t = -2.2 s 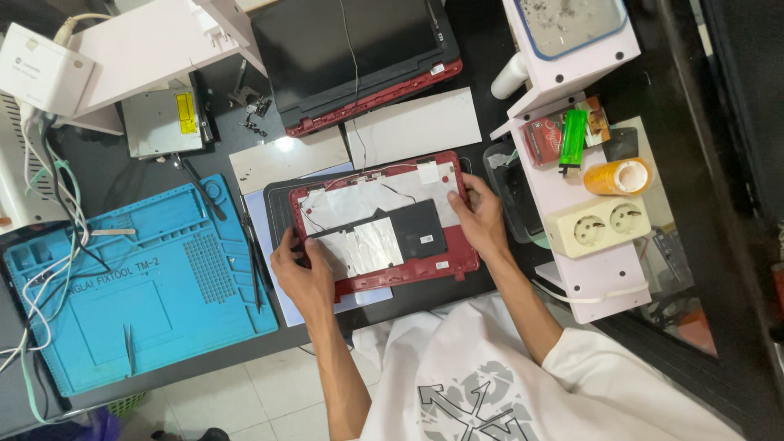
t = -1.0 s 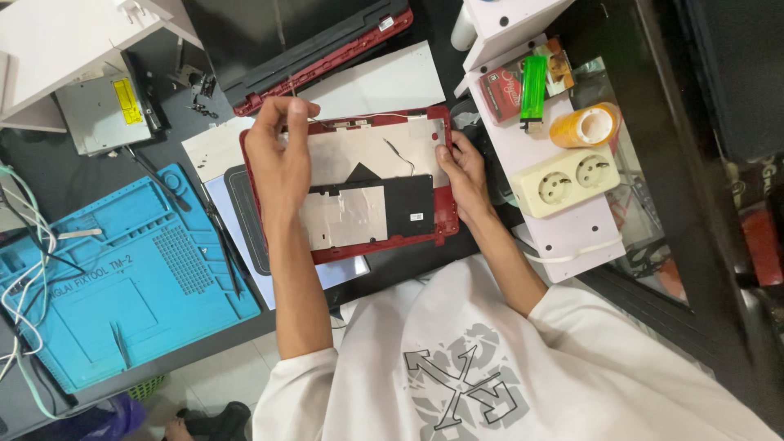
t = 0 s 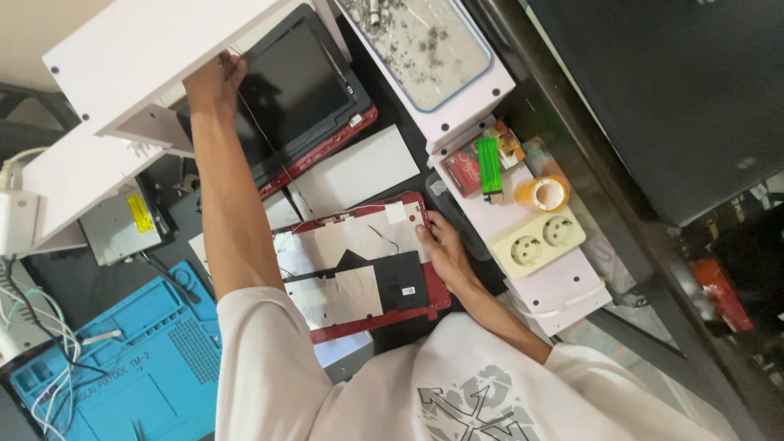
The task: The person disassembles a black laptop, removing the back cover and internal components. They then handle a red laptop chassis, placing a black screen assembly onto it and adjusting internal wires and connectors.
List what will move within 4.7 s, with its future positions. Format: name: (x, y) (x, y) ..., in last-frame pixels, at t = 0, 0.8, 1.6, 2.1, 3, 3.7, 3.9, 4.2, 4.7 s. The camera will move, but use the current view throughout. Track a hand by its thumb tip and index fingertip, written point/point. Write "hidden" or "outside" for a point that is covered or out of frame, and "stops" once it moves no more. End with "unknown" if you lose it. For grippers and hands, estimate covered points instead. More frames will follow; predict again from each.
red laptop lid with silver foil lining: (353, 266) (354, 263) (358, 278) (359, 280) (359, 250) (355, 265) stops
black cover panel with silver foil: (356, 293) (356, 293) (356, 293) (356, 293) (356, 293) (355, 279) (364, 276) (389, 273) (325, 228)
grey display cable with connector: (270, 147) (273, 146) (274, 163) (307, 145) (271, 356) (251, 330) stops
left hand: (211, 38)/(219, 43) (188, 26)/(189, 14) outside (227, 49)/(240, 60) (214, 377)/(214, 378) (316, 311)/(294, 291) (315, 305)/(293, 288) (269, 327)/(227, 316) (240, 266)/(255, 267)
right hand: (419, 227)/(414, 219) (418, 225)/(414, 216) (416, 237)/(412, 229) (416, 239)/(411, 231) (415, 218)/(424, 185) (410, 283)/(385, 241) (417, 270)/(411, 259) (444, 248)/(446, 238) (397, 193)/(396, 172)

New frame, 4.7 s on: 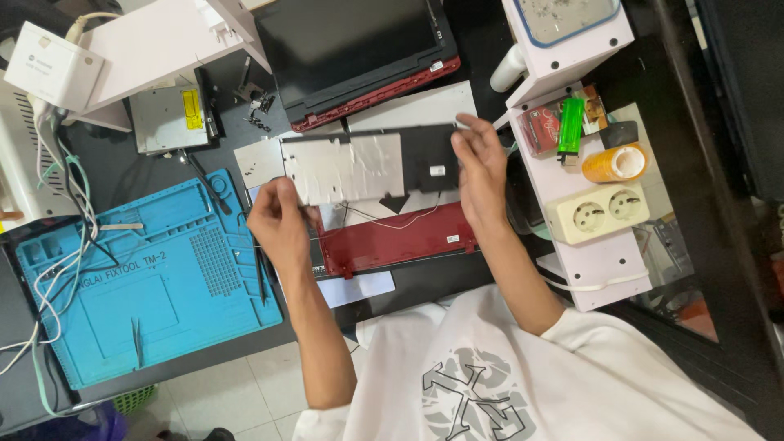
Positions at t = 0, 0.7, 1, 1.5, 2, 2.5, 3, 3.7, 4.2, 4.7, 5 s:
black cover panel with silver foil: (372, 165) (347, 35) (343, 52) stops
grey display cable with connector: (299, 236) (299, 236) (299, 236) (389, 245) (454, 269) (437, 258) (442, 249) (437, 261) stops
thin white antenna wire: (390, 225) (390, 225) (390, 225) (390, 225) (390, 225) (373, 267) (281, 294) (343, 305) (351, 276) (319, 283) (319, 283)
left hand: (286, 183)/(297, 189) (294, 69)/(286, 57) (347, 145)/(338, 157) (401, 284)/(395, 272) (435, 291)/(434, 281) (369, 270)/(365, 268) (179, 357)/(221, 338) (345, 371)/(354, 356) (326, 286)/(328, 279) (372, 211)/(369, 197) (375, 207)/(373, 196)
right hand: (454, 139)/(455, 120) (410, 30)/(408, 0) (399, 111)/(395, 95) (392, 206)/(384, 197) (395, 216)/(388, 222) (421, 191)/(413, 198) (423, 187)/(426, 191) (411, 207)/(407, 193) (432, 218)/(426, 210) (409, 224)/(410, 210) (405, 210)/(408, 205)

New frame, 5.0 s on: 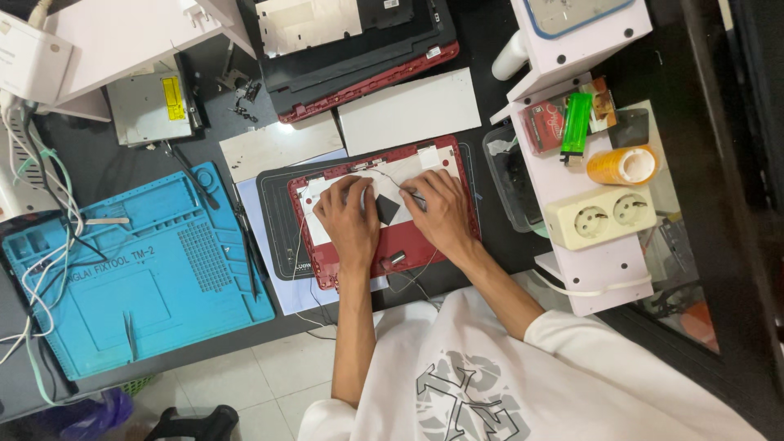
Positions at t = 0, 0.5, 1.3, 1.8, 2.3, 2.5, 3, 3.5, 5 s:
grey display cable with connector: (434, 255) (431, 253) (429, 251) (421, 245) (386, 184) (386, 184) (413, 211) (416, 189) (432, 236)
thin white antenna wire: (312, 269) (312, 269) (332, 236) (335, 244) (415, 210) (445, 218) (455, 252) (438, 227) (312, 218)
left hand: (370, 190)/(369, 178) (388, 202)/(389, 192) (396, 186)/(401, 176) (387, 174)/(393, 182) (454, 227)/(454, 220) (499, 264)/(499, 251) (539, 313)/(542, 305) (438, 266)/(452, 255) (342, 195)/(340, 179)
right hand: (403, 193)/(405, 187) (407, 186)/(412, 183) (410, 187)/(413, 184) (409, 194)/(415, 193) (407, 189)/(404, 182) (411, 184)/(403, 174) (412, 179)/(405, 173) (433, 201)/(419, 174) (398, 167)/(399, 164)

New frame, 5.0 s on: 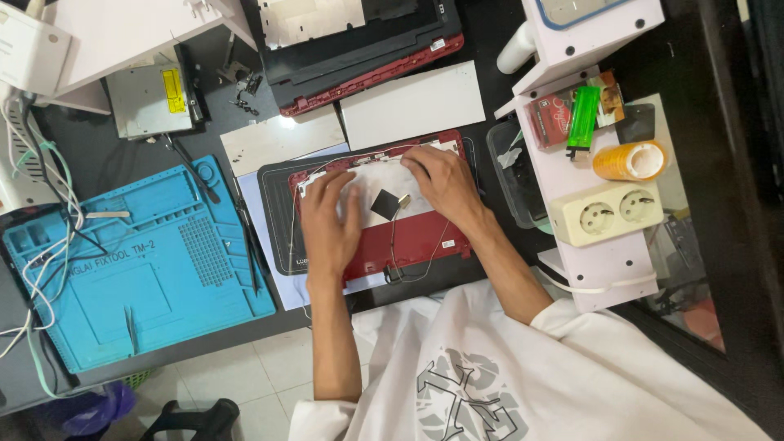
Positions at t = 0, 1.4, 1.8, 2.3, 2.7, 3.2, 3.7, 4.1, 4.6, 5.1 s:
grey display cable with connector: (441, 233) (453, 226) (454, 231) (454, 232) (454, 232) (459, 229) stops
left hand: (350, 191)/(348, 175) (378, 161)/(373, 156) (379, 157)/(374, 155) (378, 164)/(375, 161) (367, 168)/(374, 163) (383, 170)/(385, 165) (383, 172)/(387, 166) (383, 172)/(388, 166) (372, 172)/(380, 165) (380, 182)/(385, 164)
right hand: (408, 162)/(408, 159) (430, 150)/(432, 146) (429, 153)/(431, 151) (431, 160)/(436, 157) (429, 155)/(434, 153) stops

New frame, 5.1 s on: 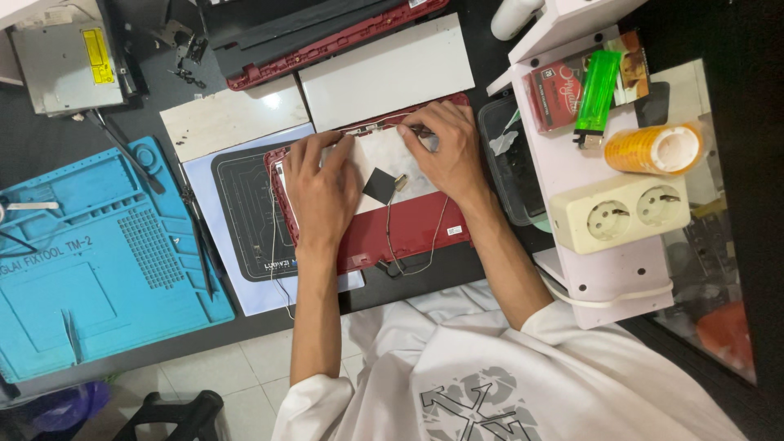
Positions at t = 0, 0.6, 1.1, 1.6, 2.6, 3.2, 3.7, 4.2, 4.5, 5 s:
left hand: (345, 161)/(350, 138) (352, 154)/(357, 136) (370, 152)/(370, 127) (374, 158)/(381, 128) (387, 160)/(386, 124) (391, 156)/(387, 119) (395, 160)/(395, 119) stops
right hand: (402, 129)/(407, 128) (400, 129)/(403, 129) (402, 128)/(407, 129) (401, 130)/(407, 131) (400, 117)/(413, 119) (403, 117)/(412, 118) (412, 123)/(420, 125) (412, 116)/(421, 116) (412, 115)/(423, 114) (426, 126)/(434, 121)

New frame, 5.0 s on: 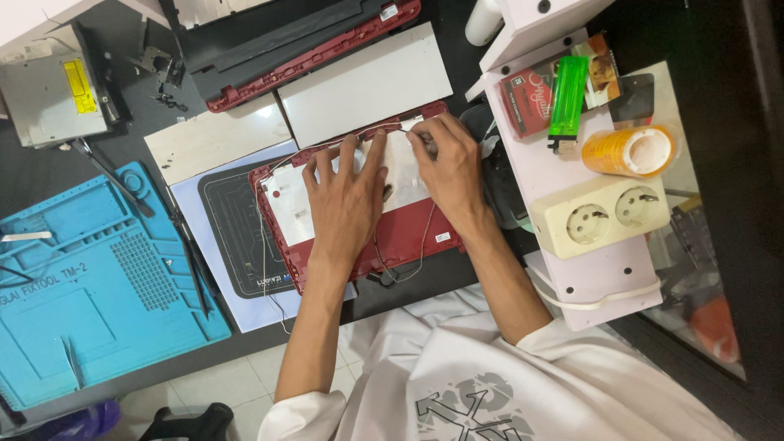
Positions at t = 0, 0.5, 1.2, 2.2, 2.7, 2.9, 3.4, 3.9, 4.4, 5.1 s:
left hand: (382, 172)/(380, 132) (380, 186)/(387, 131) (380, 187)/(390, 129) (389, 167)/(380, 122) (384, 163)/(378, 130) (403, 162)/(395, 124) (405, 166)/(400, 129) (413, 164)/(409, 123) (418, 163)/(413, 119) (426, 165)/(424, 115)
right hand: (409, 136)/(416, 131) (412, 133)/(418, 129) (410, 120)/(419, 118) (409, 126)/(417, 127) (409, 123)/(419, 123) (414, 130)/(418, 126) (427, 136)/(431, 130) (428, 124)/(434, 120) (436, 136)/(438, 132) (432, 117)/(440, 114)

